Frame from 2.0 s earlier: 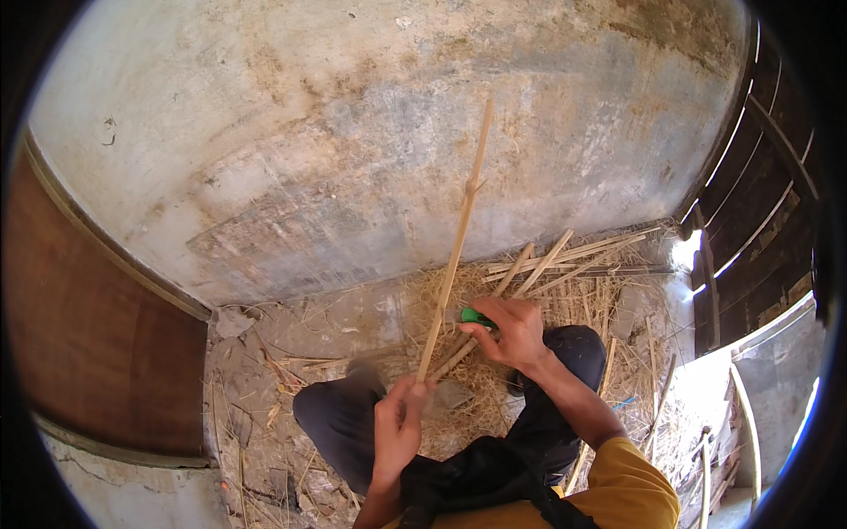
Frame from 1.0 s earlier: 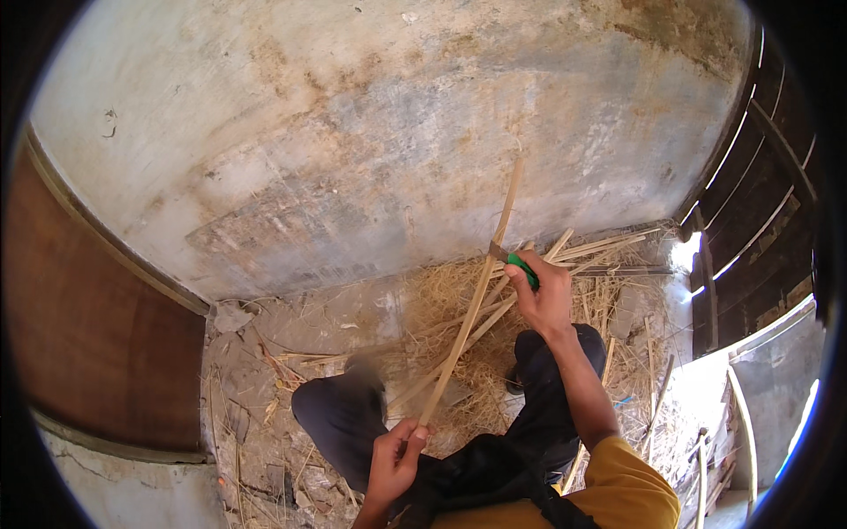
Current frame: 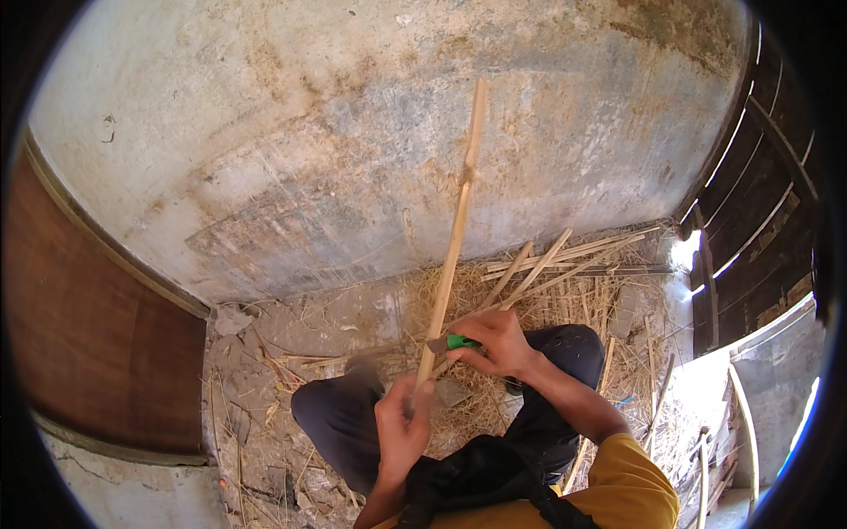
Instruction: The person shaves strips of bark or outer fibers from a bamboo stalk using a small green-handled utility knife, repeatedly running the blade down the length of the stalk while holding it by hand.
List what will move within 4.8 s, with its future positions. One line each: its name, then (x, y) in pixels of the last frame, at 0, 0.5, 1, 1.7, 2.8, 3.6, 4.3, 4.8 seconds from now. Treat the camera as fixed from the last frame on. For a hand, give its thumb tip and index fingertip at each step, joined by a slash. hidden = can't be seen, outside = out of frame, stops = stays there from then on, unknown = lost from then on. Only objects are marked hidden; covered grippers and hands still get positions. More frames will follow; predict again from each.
long thin bamboo strip: (449, 271) (444, 268) (439, 281) (461, 317) (468, 306) (461, 284) (445, 284) (443, 287)
green utility knife: (458, 343) (455, 346) (455, 340) (499, 281) (511, 284) (483, 310) (465, 327) (463, 327)
left hand: (429, 384)/(429, 381) (426, 384)/(432, 382) (424, 390)/(426, 388) (428, 434)/(432, 436) (434, 416)/(435, 420) (439, 378)/(441, 359) (429, 376)/(427, 359) (427, 390)/(426, 372)
right hand: (449, 359)/(452, 335) (445, 361)/(451, 337) (446, 352)/(453, 332) (484, 286)/(492, 278) (476, 300)/(480, 287) (467, 325)/(472, 311) (454, 339)/(461, 320) (453, 334)/(461, 319)

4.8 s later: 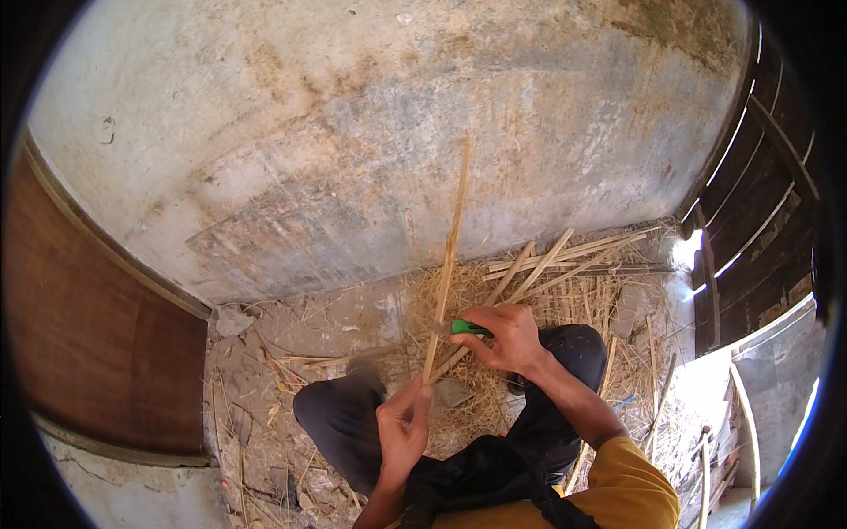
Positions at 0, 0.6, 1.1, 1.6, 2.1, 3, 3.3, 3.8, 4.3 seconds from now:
long thin bamboo strip: (443, 288) (436, 306) (445, 291) (445, 293) (443, 318) (441, 300) (436, 292) stops
green utility knife: (464, 328) (504, 282) (460, 341) (467, 325) (479, 307) (456, 339) stops
right hand: (454, 336)/(462, 320) (490, 286)/(494, 280) (451, 356)/(454, 333) (454, 341)/(463, 322) (465, 318)/(473, 302) (449, 353)/(454, 334) (444, 358)/(450, 338) (444, 352)/(454, 335) (444, 350)/(455, 333)

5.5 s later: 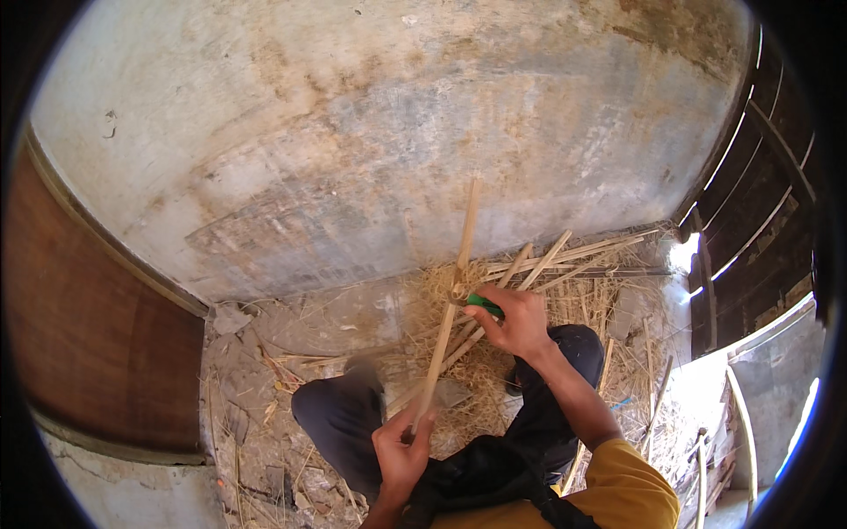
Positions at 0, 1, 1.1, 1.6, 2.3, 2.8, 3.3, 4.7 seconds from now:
long thin bamboo strip: (446, 328) (443, 298) (444, 297) (443, 292) (443, 330) (445, 328) (448, 318) (464, 321)
green utility knife: (480, 303) (464, 324) (458, 334) (454, 337) (478, 304) (482, 303) (526, 274) (543, 272)
left hand: (430, 415)/(421, 397) (417, 394)/(419, 395) (419, 390)/(419, 393) (421, 387)/(419, 391) (423, 410)/(419, 414) (420, 409)/(419, 414) (422, 405)/(424, 409) (411, 405)/(410, 394)
right hand: (467, 311)/(477, 301) (454, 336)/(463, 319) (450, 346)/(455, 327) (446, 348)/(453, 330) (468, 310)/(475, 300) (469, 307)/(472, 303) (526, 262)/(502, 277) (508, 272)/(536, 241)

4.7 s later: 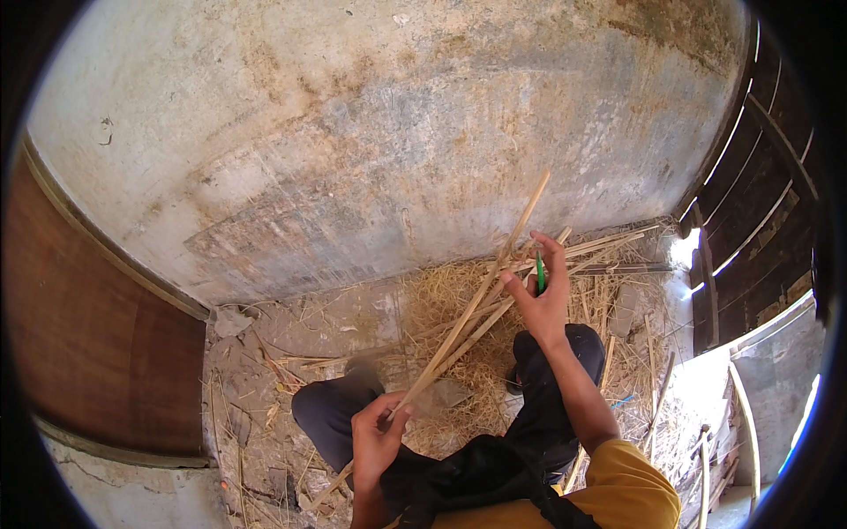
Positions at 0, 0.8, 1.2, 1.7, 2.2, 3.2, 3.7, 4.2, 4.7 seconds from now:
long thin bamboo strip: (462, 321) (464, 323) (478, 319) (453, 314) (427, 305) (441, 272) (440, 271) (440, 271) (449, 290)
green utility knife: (540, 271) (548, 267) (547, 270) (543, 267) (496, 301) (449, 338) (447, 342) (447, 340) (470, 312)
left hand: (409, 407)/(409, 396) (405, 407)/(405, 398) (413, 413)/(418, 409) (405, 404)/(406, 399) (389, 395)/(397, 391) (410, 382)/(409, 363) (414, 381)/(409, 363) (414, 383)/(409, 364) (416, 392)/(413, 375)
right hand: (505, 272)/(533, 240) (518, 269)/(519, 258) (527, 266)/(526, 258) (521, 262)/(515, 250) (479, 305)/(479, 302) (444, 351)/(447, 330) (442, 357)/(442, 334) (442, 353)/(445, 332) (456, 328)/(465, 310)

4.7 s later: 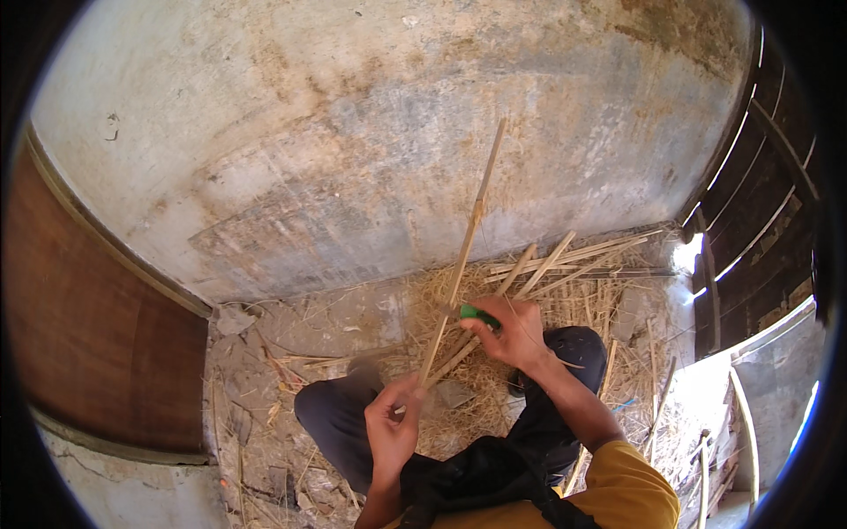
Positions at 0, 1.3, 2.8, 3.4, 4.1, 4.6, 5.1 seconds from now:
long thin bamboo strip: (453, 291) (463, 323) (464, 292) (441, 271) (437, 277) (437, 281) (441, 296)
green utility knife: (474, 313) (503, 287) (484, 295) (452, 342) (450, 342) (453, 340) (462, 324)
left hand: (419, 393)/(416, 376) (417, 421)/(422, 412) (428, 390)/(441, 378) (419, 377)/(425, 362) (417, 381)/(421, 370) (416, 389)/(422, 378) (415, 403)/(423, 392)
right hand: (459, 329)/(468, 311) (507, 270)/(486, 293) (475, 306)/(471, 313) (446, 357)/(447, 334) (445, 354)/(449, 332) (448, 350)/(453, 330) (457, 331)/(462, 316)

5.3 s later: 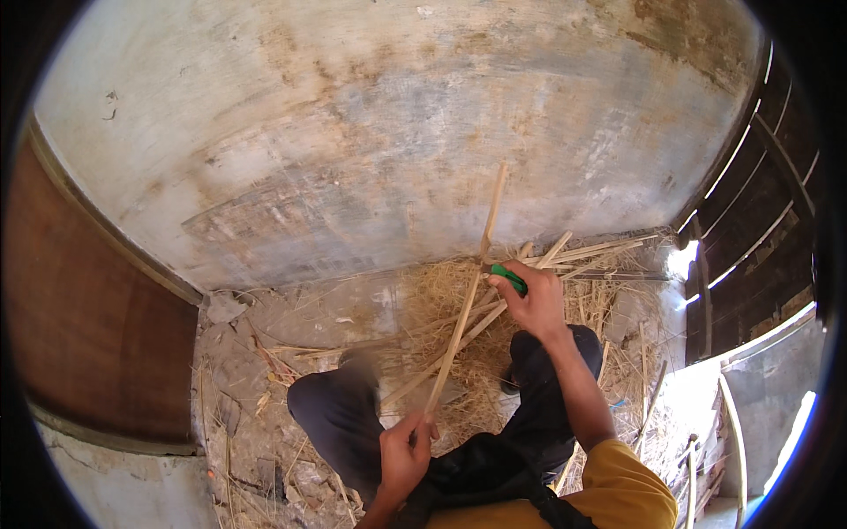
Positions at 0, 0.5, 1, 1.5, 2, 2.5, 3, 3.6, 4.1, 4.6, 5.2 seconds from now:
long thin bamboo strip: (462, 320) (456, 315) (462, 314) (426, 301) (451, 304) (449, 298) (445, 294) (445, 308) (445, 328) (442, 329) (449, 327)
green utility knife: (504, 274) (495, 289) (492, 291) (524, 267) (473, 311) (462, 324) (461, 324) (466, 313) (481, 300) stops
left hand: (425, 416)/(432, 407) (420, 412)/(429, 408) (432, 387)/(439, 378) (413, 362)/(430, 358) (430, 370)/(442, 361) (429, 369)/(445, 364) (426, 367)/(442, 368) (424, 378)/(436, 379) (421, 398)/(434, 400) (420, 396)/(430, 398) (420, 398)/(439, 401)
right hand: (487, 286)/(495, 277) (481, 291)/(482, 291) (475, 297)/(467, 305) (520, 265)/(505, 271) (467, 322)/(473, 302) (456, 336)/(461, 317) (454, 336)/(460, 318) (457, 326)/(465, 311) (470, 307)/(478, 294) stops

